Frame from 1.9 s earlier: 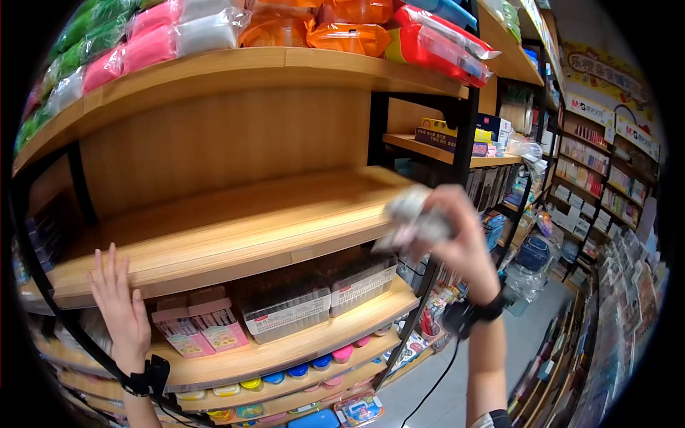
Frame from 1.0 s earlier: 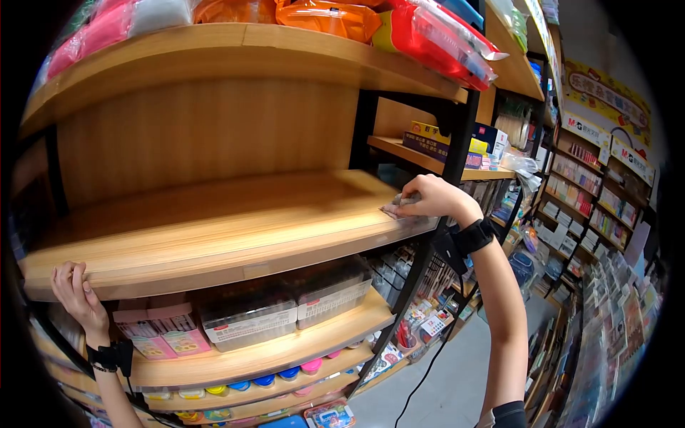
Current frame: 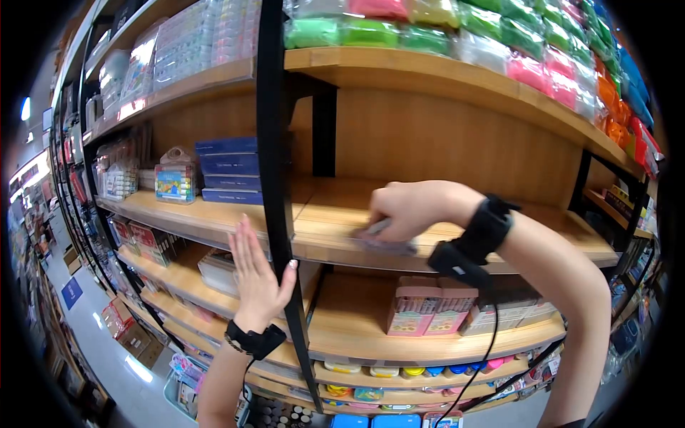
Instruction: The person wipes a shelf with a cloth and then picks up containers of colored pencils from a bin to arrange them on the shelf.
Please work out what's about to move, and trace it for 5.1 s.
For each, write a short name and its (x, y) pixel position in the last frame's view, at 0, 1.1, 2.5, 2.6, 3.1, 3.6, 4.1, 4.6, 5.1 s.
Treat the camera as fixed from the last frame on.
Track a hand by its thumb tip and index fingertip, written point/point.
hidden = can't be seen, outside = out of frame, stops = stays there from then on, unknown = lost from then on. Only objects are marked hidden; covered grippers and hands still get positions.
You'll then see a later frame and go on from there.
grey and pink cloth: (382, 239) (330, 202) (603, 240) (599, 234) (570, 232) (420, 218) (326, 202) (344, 201) (540, 219)
left hand: (289, 264)/(249, 227) (294, 269)/(262, 233) unknown
right hand: (378, 239)/(382, 231) (339, 195)/(324, 193) (610, 245)/(604, 236) (605, 241)/(600, 234) (573, 230)/(569, 231) (430, 213)/(415, 205) (326, 194)/(321, 191) (353, 189)/(342, 192) (549, 219)/(546, 221)

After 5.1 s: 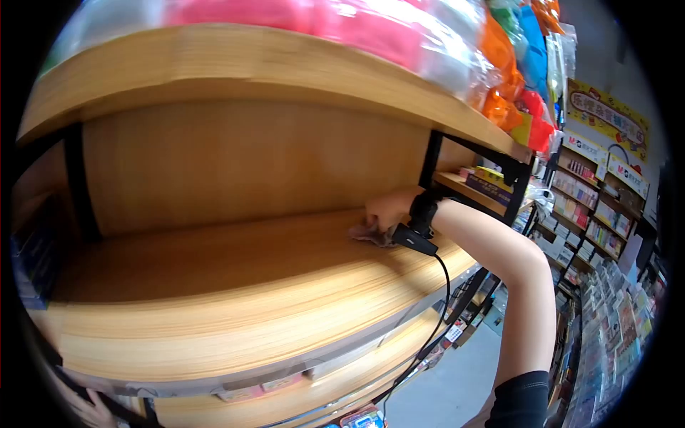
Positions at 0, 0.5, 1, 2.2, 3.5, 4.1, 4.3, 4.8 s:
grey and pink cloth: (372, 233) (440, 219) (410, 223) (102, 253) (419, 205) (436, 209) (450, 218) (479, 242)
right hand: (385, 232)/(381, 234) (451, 214)/(450, 216) (419, 216)/(423, 217) (106, 247)/(103, 255) (416, 209)/(419, 206) (437, 211)/(440, 213) (454, 219)/(458, 220) (489, 236)/(476, 235)

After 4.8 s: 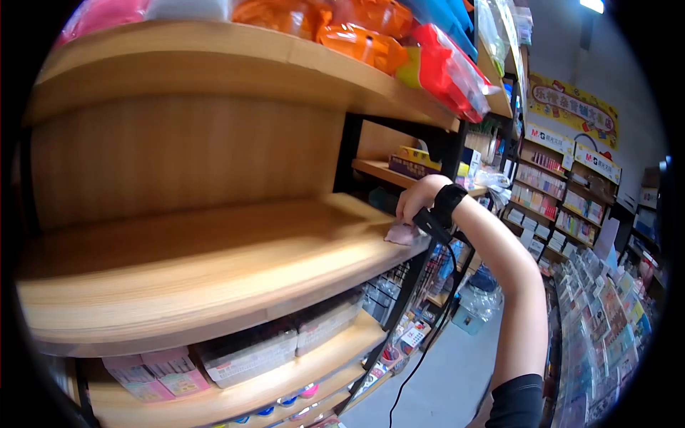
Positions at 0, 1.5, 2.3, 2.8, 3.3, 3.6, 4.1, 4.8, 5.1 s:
grey and pink cloth: (401, 232) (122, 349) (308, 265) (395, 218) (205, 297) hidden hidden hidden hidden
right hand: (411, 224)/(399, 225) (143, 377)/(111, 347) unknown

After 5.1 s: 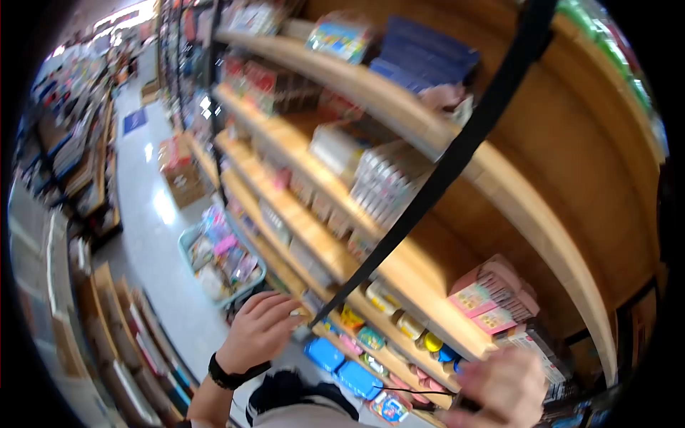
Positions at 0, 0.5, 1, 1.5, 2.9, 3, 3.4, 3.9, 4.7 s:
left hand: (291, 327)/(301, 323) outside outside outside (225, 377)/(223, 376) (232, 375)/(232, 373) (236, 371)/(236, 369) (234, 370)/(235, 367) (255, 383)/(273, 378)
right hand: (449, 399)/(455, 397) outside outside outside (292, 343)/(294, 341) (285, 337)/(285, 334) (280, 326)/(273, 321) (282, 327)/(276, 324) (266, 365)/(251, 353)

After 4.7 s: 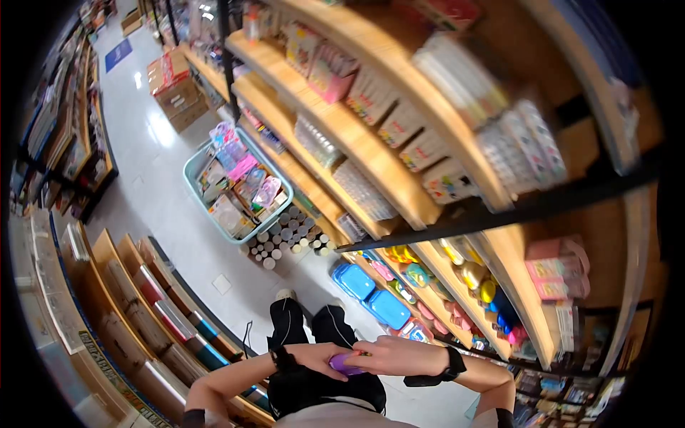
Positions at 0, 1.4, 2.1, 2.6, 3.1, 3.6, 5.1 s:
purple colored pencil tube: (340, 363) hidden (636, 317) (635, 307) stops
purple colored pencil tube: (354, 365) (607, 394) (633, 324) (634, 314) stops
left hand: (345, 381)/(358, 365) (610, 355)/(624, 348) (618, 336)/(629, 327) (618, 335)/(629, 328) (614, 332)/(628, 326) stops

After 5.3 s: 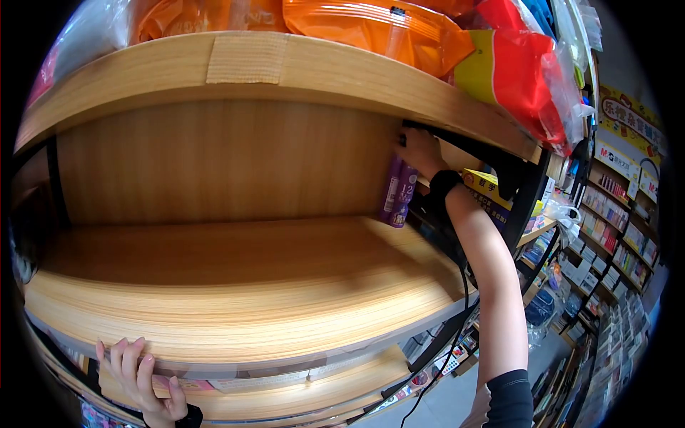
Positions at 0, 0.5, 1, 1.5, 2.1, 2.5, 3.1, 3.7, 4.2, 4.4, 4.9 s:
right hand: (394, 143)/(400, 138) (394, 143)/(398, 142) (392, 145)/(397, 141) (392, 144)/(397, 138) (393, 143)/(399, 136) (391, 150)/(397, 139) (393, 151)/(400, 138) (394, 148)/(401, 124) (398, 158)/(408, 131) stops

